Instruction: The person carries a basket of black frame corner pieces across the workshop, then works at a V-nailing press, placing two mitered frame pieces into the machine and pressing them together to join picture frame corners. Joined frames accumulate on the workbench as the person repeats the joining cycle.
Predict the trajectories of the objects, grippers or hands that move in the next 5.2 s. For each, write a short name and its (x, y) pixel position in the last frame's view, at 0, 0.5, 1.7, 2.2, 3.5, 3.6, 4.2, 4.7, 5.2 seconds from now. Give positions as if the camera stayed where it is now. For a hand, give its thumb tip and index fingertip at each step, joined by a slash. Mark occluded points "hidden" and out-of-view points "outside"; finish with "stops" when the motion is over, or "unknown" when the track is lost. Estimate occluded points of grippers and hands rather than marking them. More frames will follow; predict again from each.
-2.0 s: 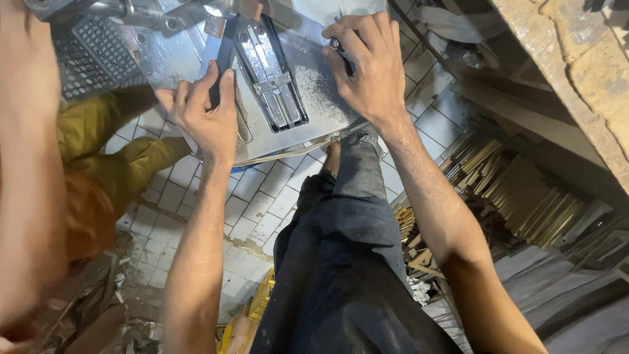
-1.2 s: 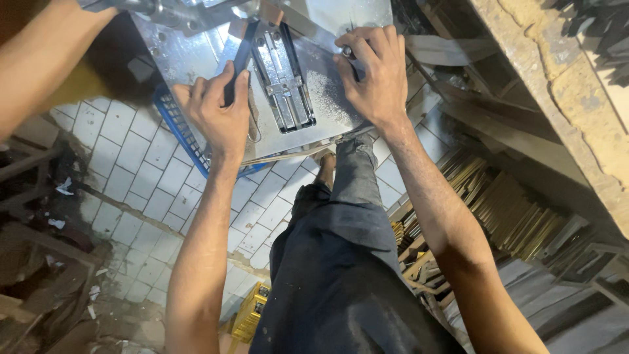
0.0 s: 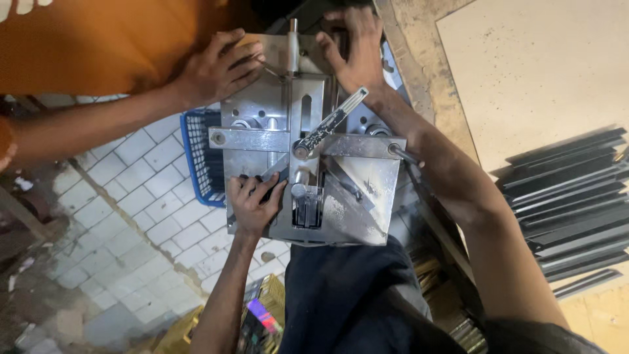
right hand: (319, 44)/(329, 23) (314, 52)/(333, 41) (341, 46)/outside (346, 38)/(371, 0) (349, 45)/(333, 45) (346, 45)/(334, 41) (348, 44)/(335, 33) (354, 61)/(343, 47) (393, 88)/(390, 72)

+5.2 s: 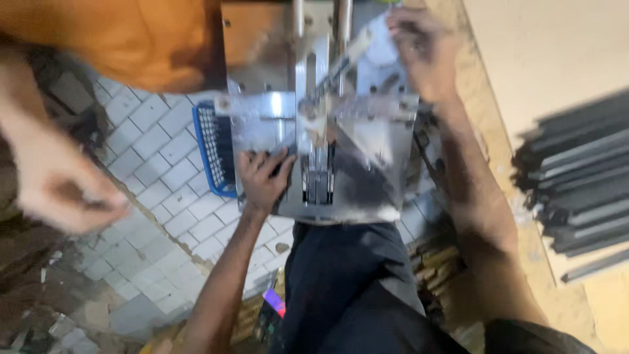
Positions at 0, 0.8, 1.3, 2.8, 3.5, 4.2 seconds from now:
black mitered frame strip: (282, 163) (295, 137) (288, 144) (285, 147) (289, 150) (297, 149)
right hand: (401, 38)/(398, 21) (371, 167)/(375, 159) (376, 179)/(376, 170) (378, 183)/(378, 174) (379, 183)/(381, 175) (382, 182)/(383, 176)

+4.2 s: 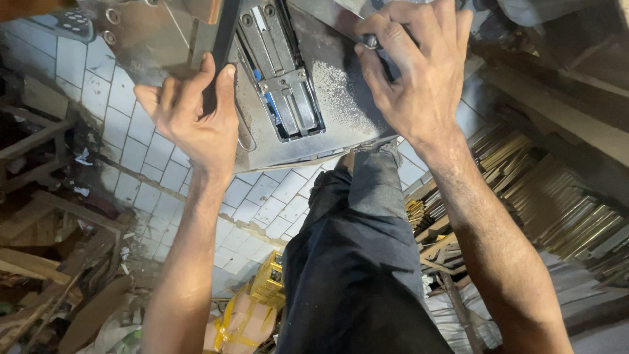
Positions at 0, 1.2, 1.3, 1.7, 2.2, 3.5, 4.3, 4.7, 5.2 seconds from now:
black mitered frame strip: (221, 47) (246, 52) (243, 68) (246, 61) (244, 58) (223, 41) (234, 29) (236, 32) (238, 46)
left hand: (232, 70)/(215, 63) (251, 60)/(237, 54) (253, 63)/(237, 58) (256, 69)/(237, 58) (251, 68)/(233, 56) (230, 57)/(209, 43) (239, 54)/(219, 40) stops
right hand: (373, 51)/(366, 34) outside unknown

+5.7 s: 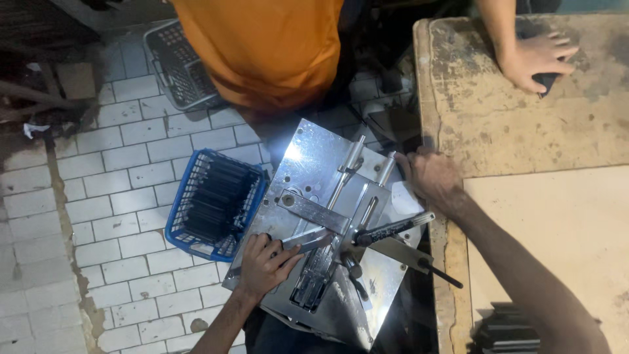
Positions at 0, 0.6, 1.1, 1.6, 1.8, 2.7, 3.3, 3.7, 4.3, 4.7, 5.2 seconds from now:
black mitered frame strip: (303, 249) (305, 244) (302, 238) (303, 237) (304, 237) (317, 228) (328, 208) (323, 217) (317, 219) (322, 219) (321, 223)
black mitered frame strip: hidden hidden hidden hidden hidden hidden hidden outside outside (361, 265) (362, 253)
left hand: (301, 256)/(298, 246) (300, 253)/(296, 243) (295, 246)/(295, 240) (291, 252)/(296, 242) (294, 251)/(295, 246) (311, 236)/(305, 228) (320, 215)/(316, 209) (316, 221)/(313, 215) (311, 223)/(305, 217) (318, 225)/(314, 217) (320, 227)/(317, 219)
right hand: (402, 160)/(420, 171) (403, 171)/(414, 152) unknown

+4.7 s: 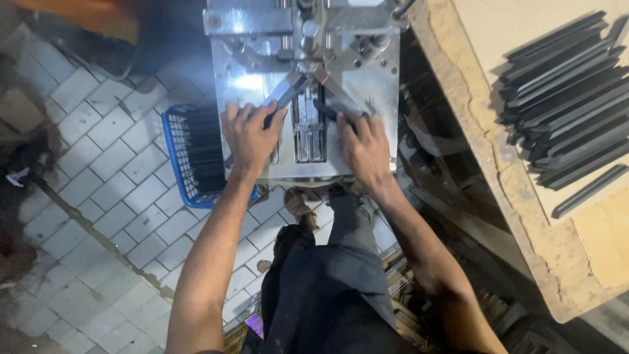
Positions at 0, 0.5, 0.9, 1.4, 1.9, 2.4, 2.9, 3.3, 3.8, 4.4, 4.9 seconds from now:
black mitered frame strip: (283, 101) (285, 107) (285, 104) (287, 98) (287, 101) (281, 97) (585, 168) outside outside outside hidden
black mitered frame strip: (332, 113) (329, 102) (326, 96) (327, 95) (329, 96) (336, 102) outside outside outside hidden hidden
black mitered frame strip: (590, 191) (590, 191) (590, 191) (590, 191) (590, 191) (590, 191) (590, 191) (590, 191) (552, 199) (537, 201) (385, 217)
left hand: (283, 112)/(274, 105) (287, 113)/(279, 106) (286, 115)/(281, 105) (287, 111)/(280, 101) (287, 114)/(279, 103) (282, 116)/(274, 108) (341, 225)/(339, 212) (537, 192)/(559, 177) (516, 178)/(528, 162) (386, 195)/(372, 178) (281, 223)/(275, 209)
right hand: (347, 142)/(341, 120) (347, 124)/(347, 113) (344, 119)/(341, 106) (343, 114)/(342, 101) (344, 117)/(342, 103) (340, 113)/(344, 98) (560, 237)/(582, 233) (623, 196)/outside (552, 209)/(546, 187) (514, 202)/(527, 189) (389, 226)/(389, 212)

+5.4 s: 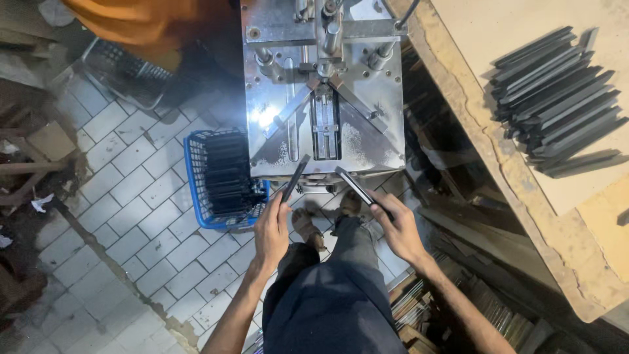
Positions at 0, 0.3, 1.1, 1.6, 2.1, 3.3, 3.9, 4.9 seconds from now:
black mitered frame strip: (294, 181) (292, 170) (279, 149) (306, 116) (307, 120) (307, 112) stops
black mitered frame strip: (362, 192) (493, 172) (396, 142) (362, 131) (346, 110) (345, 107) stops
left hand: (285, 206)/(282, 191) (278, 194)/(276, 180) (290, 154)/(290, 143) (300, 128)/(299, 121) (303, 133)/(301, 125) (304, 130)/(301, 116) stops
right hand: (377, 206)/(372, 191) (487, 192)/(465, 195) (561, 201)/(544, 203) (374, 157)/(372, 143) (362, 133)/(362, 117) (352, 124)/(355, 114) stops

